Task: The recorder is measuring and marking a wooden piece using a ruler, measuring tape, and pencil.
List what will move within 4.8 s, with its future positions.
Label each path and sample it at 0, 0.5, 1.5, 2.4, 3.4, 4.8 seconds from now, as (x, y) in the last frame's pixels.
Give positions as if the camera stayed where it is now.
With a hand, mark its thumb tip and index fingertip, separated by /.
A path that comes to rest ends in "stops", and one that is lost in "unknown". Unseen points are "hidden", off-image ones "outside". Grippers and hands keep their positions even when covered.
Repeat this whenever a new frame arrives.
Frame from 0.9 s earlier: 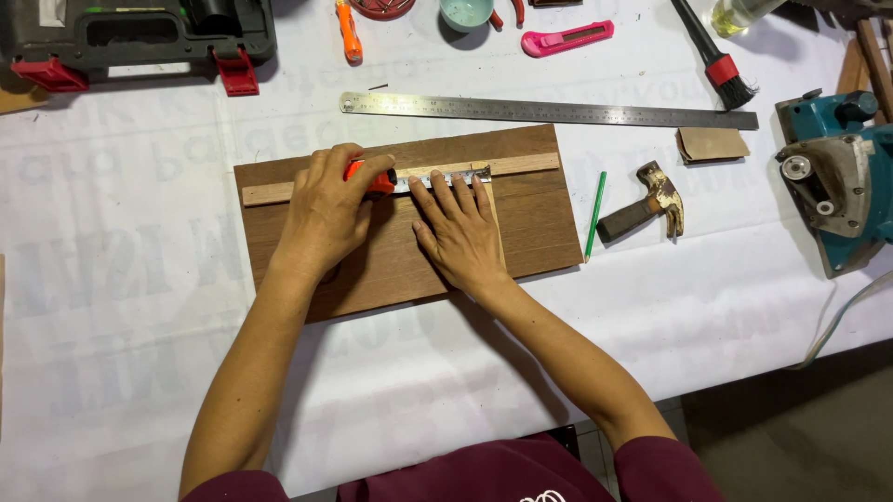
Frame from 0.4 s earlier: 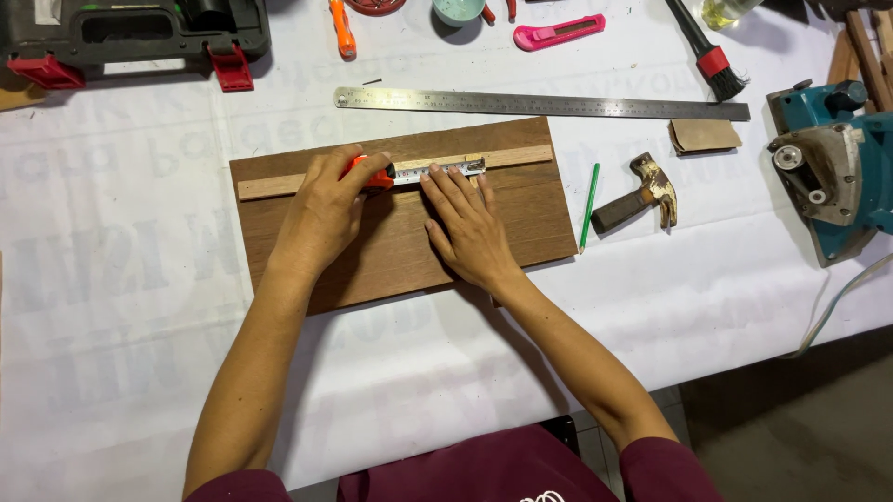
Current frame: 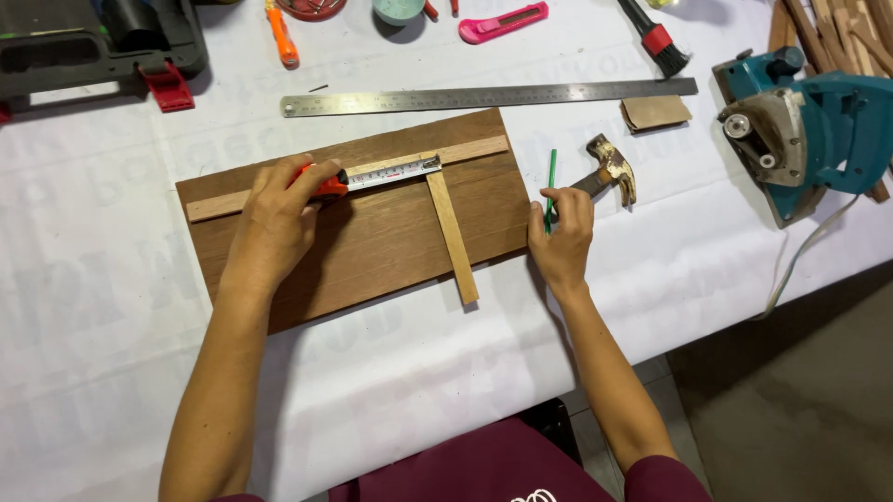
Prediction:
orange tape measure: (324, 181) (326, 182) (356, 179) (315, 190) (319, 193) (319, 196)
green pencil: (551, 190) (553, 186) (484, 151) (435, 151) (376, 130) (369, 129)
long pale wooden strip: (352, 174) (352, 174) (352, 174) (338, 180) (330, 185) (330, 185)
short wooden strip: (452, 234) (452, 234) (452, 234) (438, 249) (430, 248) (430, 248)
left hand: (314, 212)/(335, 166) (318, 208)/(337, 166) (382, 190)/(368, 169) (317, 215)/(325, 172) stops
right hand: (536, 203)/(541, 192) (541, 216)/(551, 195) (471, 193)/(485, 148) (409, 169)/(409, 156) (367, 159)/(368, 151) (363, 159)/(362, 153)

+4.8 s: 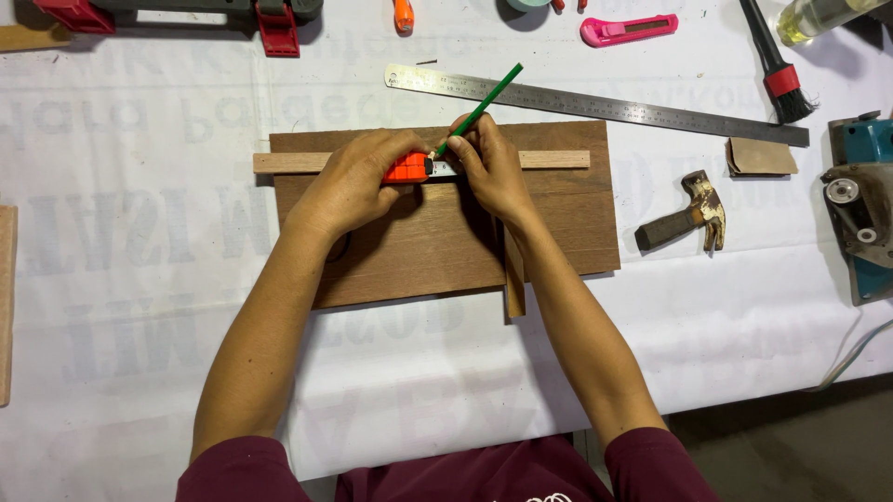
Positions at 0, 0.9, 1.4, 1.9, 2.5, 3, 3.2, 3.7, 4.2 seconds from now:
green pencil: (479, 110) (474, 108) (478, 110) (478, 110) (481, 108) (478, 108) (474, 106) (484, 103) (516, 102)
right hand: (452, 138)/(452, 131) (449, 139)/(450, 133) (450, 134)/(453, 129) (451, 135)/(453, 131) (454, 130)/(456, 127) (447, 129)/(457, 130) (446, 130)/(456, 132) (450, 123)/(458, 127) (479, 118)/(478, 116)

